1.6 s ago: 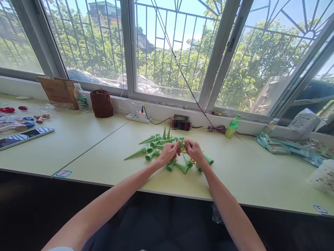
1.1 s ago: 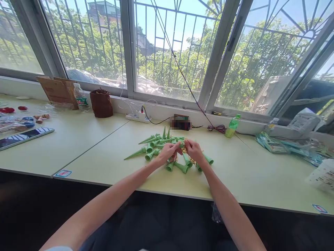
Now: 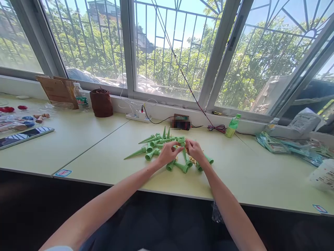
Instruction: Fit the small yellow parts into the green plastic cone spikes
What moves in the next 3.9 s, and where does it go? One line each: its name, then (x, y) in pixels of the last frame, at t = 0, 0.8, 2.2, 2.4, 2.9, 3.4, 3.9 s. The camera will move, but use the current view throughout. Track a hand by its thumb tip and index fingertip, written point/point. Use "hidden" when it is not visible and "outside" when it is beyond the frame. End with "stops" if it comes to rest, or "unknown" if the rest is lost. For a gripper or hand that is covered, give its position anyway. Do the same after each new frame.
green plastic cone spike: (184, 149) (183, 143) (181, 142) (181, 142) (181, 142) (181, 144) (181, 146)
left hand: (184, 148)/(181, 147) (182, 147)/(183, 143) (183, 145)/(182, 153) (184, 148)/(184, 150) (184, 149)/(185, 148) (181, 146)/(183, 140) (182, 141)/(181, 144)

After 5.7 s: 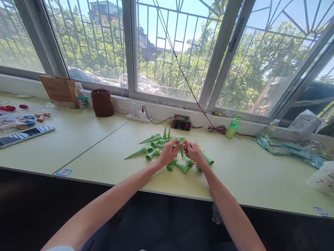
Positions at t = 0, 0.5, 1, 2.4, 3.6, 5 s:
green plastic cone spike: (182, 150) (180, 149) (177, 151) (182, 151) (182, 151) (175, 148)
right hand: (184, 140)/(186, 149) (181, 143)/(185, 150) (179, 147)/(182, 153) (183, 141)/(187, 149) (183, 141)/(188, 148) (181, 144)/(186, 151)

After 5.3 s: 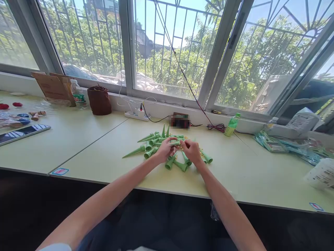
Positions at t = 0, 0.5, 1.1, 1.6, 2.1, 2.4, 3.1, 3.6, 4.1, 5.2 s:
left hand: (179, 141)/(177, 140) (183, 144)/(180, 141) (181, 140)/(179, 142) (179, 138)/(179, 142) (180, 140)/(179, 145) stops
right hand: (181, 141)/(187, 149) (181, 140)/(187, 150) (182, 140)/(184, 150) (177, 146)/(183, 151) (178, 147)/(183, 153) (178, 147)/(183, 154) (178, 146)/(183, 154) (178, 146)/(184, 154) (177, 147)/(184, 153) (183, 139)/(185, 150)

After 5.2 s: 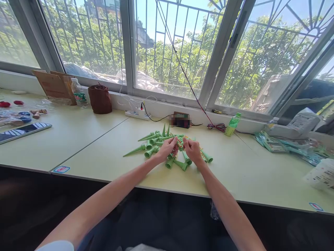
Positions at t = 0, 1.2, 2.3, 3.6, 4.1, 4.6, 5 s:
green plastic cone spike: (180, 144) (178, 142) (179, 151) (181, 155) stops
left hand: (179, 137)/(179, 144) (173, 131)/(178, 142) (180, 146)/(179, 139) (180, 148)/(180, 145) (180, 149)/(181, 146) (178, 145)/(181, 144) (178, 144)/(181, 144)
right hand: (183, 138)/(185, 149) (183, 139)/(183, 146) (186, 144)/(183, 144) (186, 143)/(182, 143) (184, 144)/(183, 147) stops

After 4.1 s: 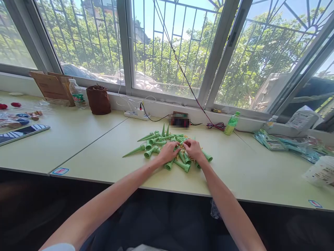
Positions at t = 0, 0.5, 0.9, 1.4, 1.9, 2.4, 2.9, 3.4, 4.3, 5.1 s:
left hand: (180, 149)/(181, 146) (178, 145)/(181, 143) stops

